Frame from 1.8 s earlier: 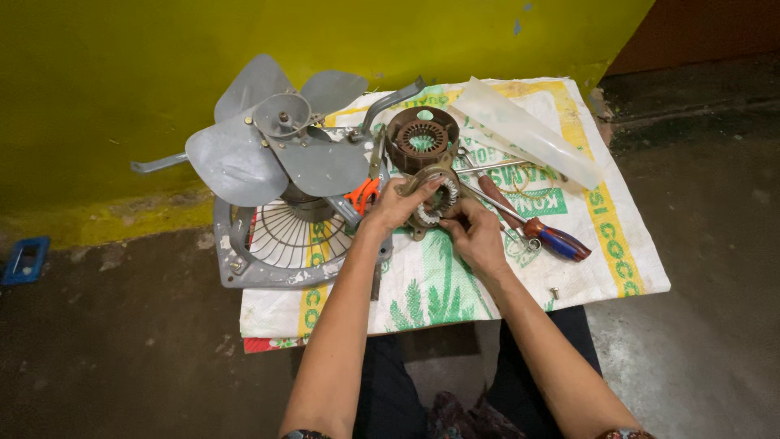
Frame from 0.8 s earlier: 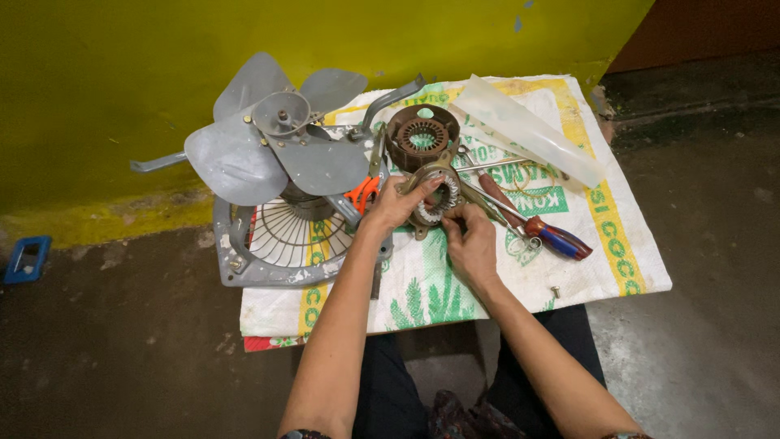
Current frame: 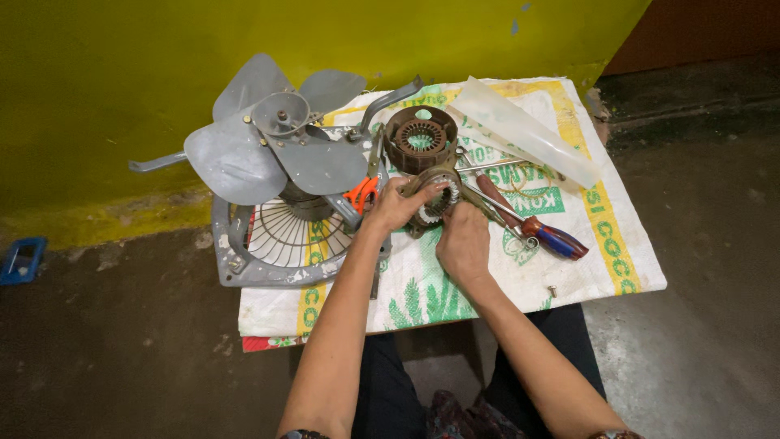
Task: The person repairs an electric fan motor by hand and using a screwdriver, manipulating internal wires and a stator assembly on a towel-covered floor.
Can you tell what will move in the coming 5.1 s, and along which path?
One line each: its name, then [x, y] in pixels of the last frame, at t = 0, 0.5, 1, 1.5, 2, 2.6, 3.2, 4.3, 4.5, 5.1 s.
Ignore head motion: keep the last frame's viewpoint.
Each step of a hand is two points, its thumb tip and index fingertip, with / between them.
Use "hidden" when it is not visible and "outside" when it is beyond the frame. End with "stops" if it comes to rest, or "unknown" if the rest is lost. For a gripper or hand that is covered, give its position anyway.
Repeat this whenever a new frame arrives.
left hand: [440, 190]/[439, 187] [437, 189]/[442, 184] [441, 209]/[431, 189] [439, 220]/[425, 197] [441, 230]/[431, 199] [438, 226]/[426, 202] [434, 223]/[426, 200] [432, 223]/[423, 204] [434, 224]/[423, 205] [435, 224]/[427, 213]

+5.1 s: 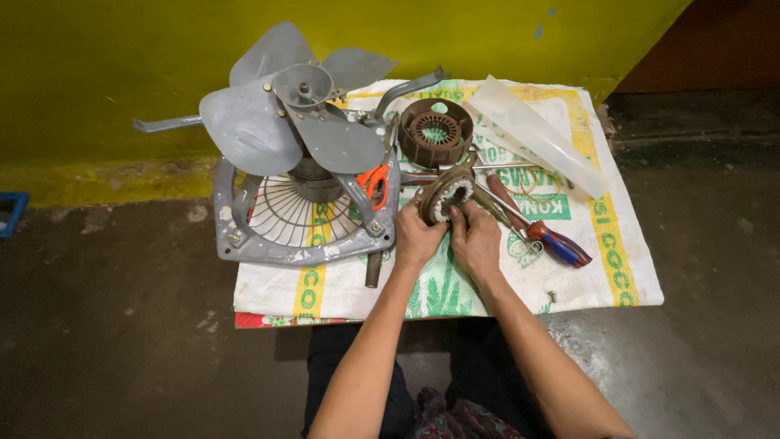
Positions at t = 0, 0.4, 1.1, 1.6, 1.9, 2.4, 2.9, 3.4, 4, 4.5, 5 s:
left hand: [446, 219]/[438, 207] [447, 218]/[437, 211] [447, 220]/[438, 199] [447, 221]/[436, 205] [448, 222]/[433, 223] [446, 220]/[437, 213] [446, 221]/[434, 215] [446, 219]/[437, 214] [448, 219]/[438, 202] stops
right hand: [454, 209]/[462, 222] [453, 219]/[459, 223] [455, 213]/[461, 219] [457, 216]/[459, 222] [457, 223]/[453, 216] [453, 225]/[452, 213] [451, 228]/[452, 215] [453, 229]/[453, 206] [461, 227]/[461, 204] [466, 227]/[455, 206] [465, 226]/[457, 213]

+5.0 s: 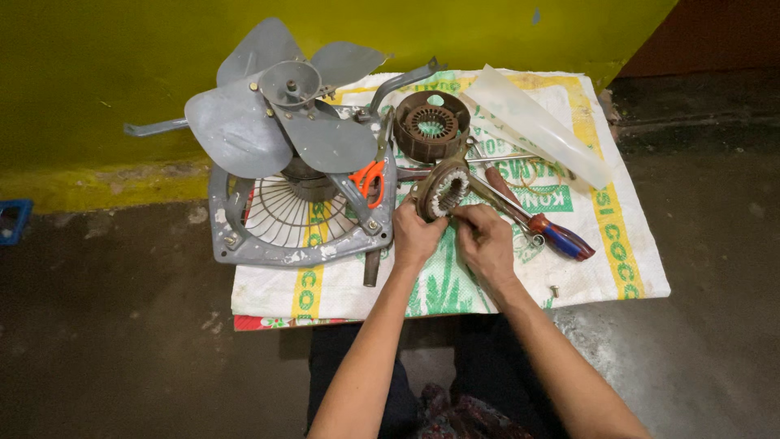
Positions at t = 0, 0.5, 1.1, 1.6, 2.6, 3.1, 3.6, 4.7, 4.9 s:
right hand: [464, 225]/[455, 212] [464, 220]/[457, 208] [455, 222]/[453, 212] [459, 222]/[456, 213] [453, 212]/[457, 210] [449, 216]/[458, 214] [446, 210]/[455, 210] [449, 209]/[454, 209] [448, 203]/[453, 203]

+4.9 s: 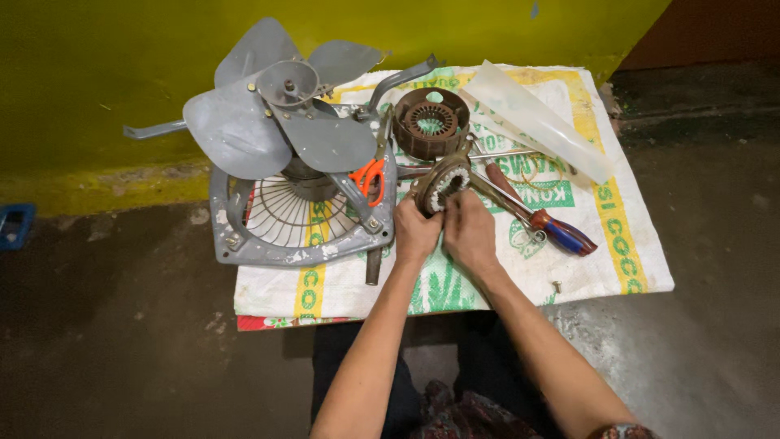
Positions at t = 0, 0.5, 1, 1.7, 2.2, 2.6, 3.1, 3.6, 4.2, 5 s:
metal stator housing with white slot liners: [444, 185] [438, 181] [435, 181] [441, 182] [439, 183] [436, 182] [454, 157] [435, 148] [438, 161] [438, 161]
left hand: [443, 208]/[436, 198] [451, 211]/[424, 186] [451, 209]/[425, 182] [447, 212]/[426, 185] [449, 212]/[426, 185] [453, 215]/[429, 191] [450, 214]/[424, 180] [441, 206]/[443, 196] [444, 208]/[441, 197] [445, 195]/[444, 206]
right hand: [449, 203]/[454, 203] [456, 207]/[452, 183] [448, 198]/[446, 191] [448, 191]/[451, 186] [453, 189]/[452, 188] [444, 178]/[442, 134] [468, 147]/[473, 119] [452, 138]/[461, 111] [468, 191]/[463, 180] [453, 206]/[450, 203]

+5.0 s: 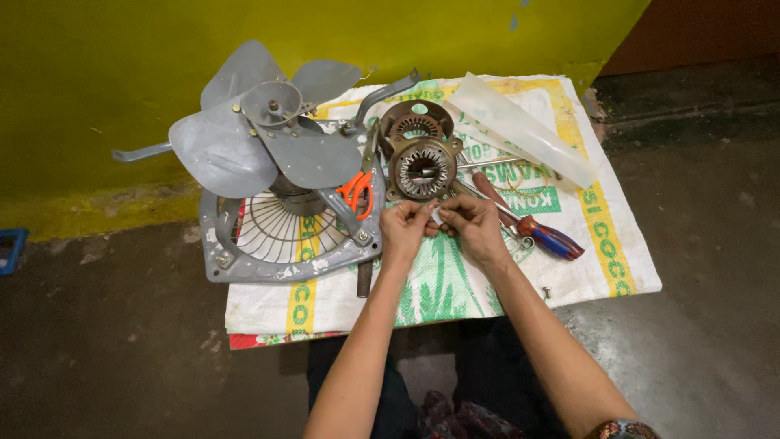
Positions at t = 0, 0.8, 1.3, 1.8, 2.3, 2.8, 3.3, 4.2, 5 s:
left hand: [432, 202]/[431, 213] [432, 209]/[429, 212] [435, 206]/[435, 211] [439, 215]/[435, 215] [444, 216]/[433, 216] [441, 217]/[437, 216] [437, 209]/[437, 209] [441, 218]/[437, 217] [437, 217]/[435, 217]

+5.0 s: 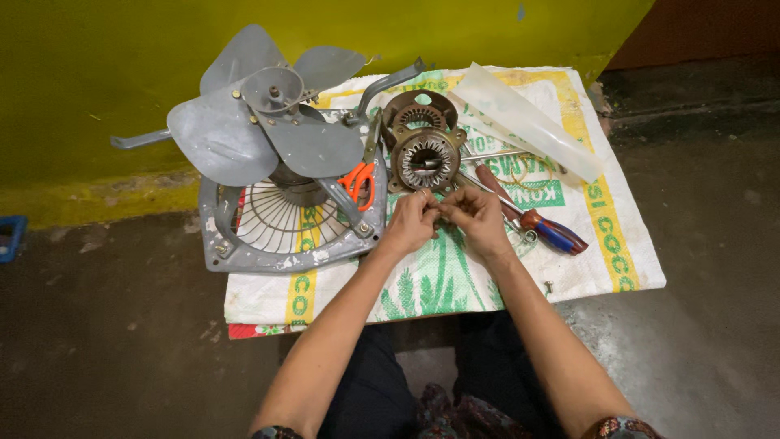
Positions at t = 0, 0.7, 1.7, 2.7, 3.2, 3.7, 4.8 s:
brass-coloured metal pliers: [469, 184] [469, 184] [469, 184] [469, 184] [469, 184] [469, 184] [491, 195]
left hand: [439, 210]/[437, 210] [438, 211]/[434, 207] [436, 197]/[441, 196] [440, 203]/[439, 200] [433, 200]/[430, 204] [430, 199]/[426, 205] [422, 235]/[432, 219]
right hand: [443, 208]/[445, 205] [447, 201]/[447, 208] [452, 197]/[449, 199] [442, 209]/[441, 208] [437, 210]/[440, 212] [435, 211]/[439, 215] [473, 208]/[472, 204]

